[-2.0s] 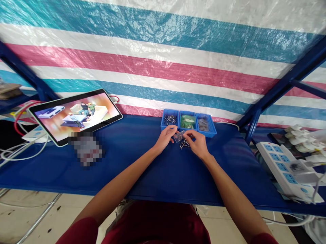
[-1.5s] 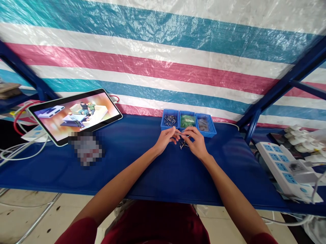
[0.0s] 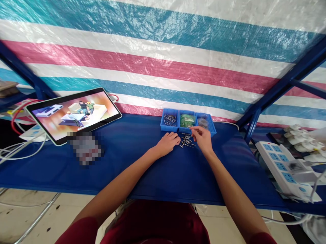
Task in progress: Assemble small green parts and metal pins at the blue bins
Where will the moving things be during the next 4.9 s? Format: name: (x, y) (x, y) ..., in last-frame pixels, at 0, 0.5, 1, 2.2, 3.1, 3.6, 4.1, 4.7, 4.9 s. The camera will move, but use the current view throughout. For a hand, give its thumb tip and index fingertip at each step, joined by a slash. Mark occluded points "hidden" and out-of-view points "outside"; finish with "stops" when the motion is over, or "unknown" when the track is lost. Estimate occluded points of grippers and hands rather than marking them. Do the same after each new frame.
left hand: (178, 141)/(178, 145) (180, 134)/(180, 133) (173, 130)/(175, 132) (181, 136)/(184, 136) (180, 133)/(180, 133) (178, 126)/(182, 122) (179, 139)/(180, 139) (175, 134)/(178, 137) (181, 134)/(180, 131)
right hand: (191, 129)/(189, 130) (182, 135)/(182, 136) (189, 132)/(188, 133) (188, 131)/(184, 134) (188, 131)/(185, 132) (189, 131)/(186, 132) (188, 134)/(187, 137) (182, 136)/(182, 137) (184, 132)/(184, 135)

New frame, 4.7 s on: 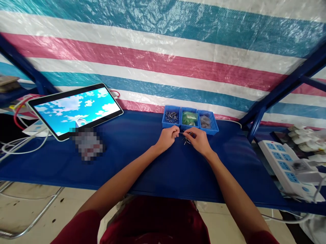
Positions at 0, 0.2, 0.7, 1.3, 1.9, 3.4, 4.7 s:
left hand: (177, 131)/(179, 135) (183, 131)/(182, 128) (180, 130)/(183, 131) (182, 135)/(183, 132) (183, 133)/(184, 132) (184, 134)/(184, 133) (181, 130)/(182, 134)
right hand: (184, 133)/(183, 135) (186, 130)/(186, 133) (188, 128)/(186, 131) (186, 132)/(185, 133) (186, 130)/(185, 133) (186, 136)/(184, 137) (190, 129)/(187, 131)

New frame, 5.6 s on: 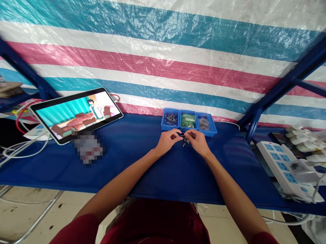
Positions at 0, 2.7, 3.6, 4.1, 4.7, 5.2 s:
right hand: (184, 134)/(185, 137) (182, 127)/(182, 142) (184, 132)/(183, 135) (188, 129)/(185, 134) (183, 132)/(182, 135) (187, 129)/(184, 132)

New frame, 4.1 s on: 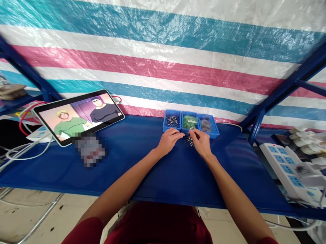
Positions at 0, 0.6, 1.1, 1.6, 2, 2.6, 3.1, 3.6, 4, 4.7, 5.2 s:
left hand: (183, 137)/(184, 136) (182, 134)/(182, 132) (179, 133)/(184, 132) (177, 129)/(181, 126) (179, 139)/(183, 140) (184, 136)/(184, 135) (181, 134)/(183, 134) (183, 137)/(183, 136) (182, 134)/(184, 132) (185, 143)/(183, 143) (182, 135)/(182, 135)
right hand: (190, 130)/(188, 135) (185, 134)/(184, 136) (189, 131)/(187, 133) (191, 141)/(193, 142) (191, 144)/(192, 146) (188, 134)/(188, 137) (191, 132)/(189, 135) (185, 135)/(186, 139) (190, 133)/(189, 137) (192, 140)/(193, 141) (186, 134)/(187, 138)

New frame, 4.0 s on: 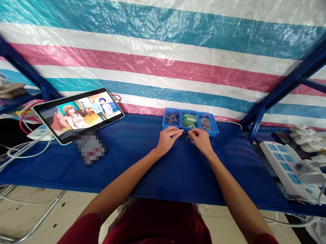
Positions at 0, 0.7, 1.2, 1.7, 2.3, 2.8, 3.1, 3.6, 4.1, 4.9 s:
left hand: (181, 132)/(184, 130) (184, 141)/(183, 141) (182, 133)/(181, 133) (181, 134)/(185, 134) (179, 124)/(180, 123) (179, 134)/(182, 135) (184, 138)/(185, 139) (181, 133)/(184, 134) (179, 132)/(183, 134) (177, 126)/(178, 125)
right hand: (189, 131)/(188, 135) (192, 138)/(193, 140) (186, 133)/(186, 136) (187, 130)/(186, 133) (190, 130)/(189, 133) (196, 146)/(196, 147) (186, 139)/(187, 141) (189, 132)/(189, 134) (190, 131)/(190, 134) (191, 145)/(193, 146)

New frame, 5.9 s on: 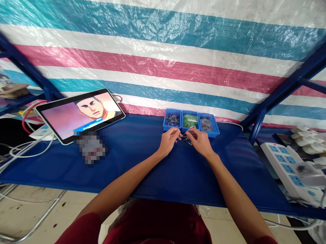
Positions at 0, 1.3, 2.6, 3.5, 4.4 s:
right hand: (186, 133)/(185, 134) (186, 133)/(187, 137) (193, 142)/(192, 143) (190, 131)/(189, 133) (185, 132)/(186, 137)

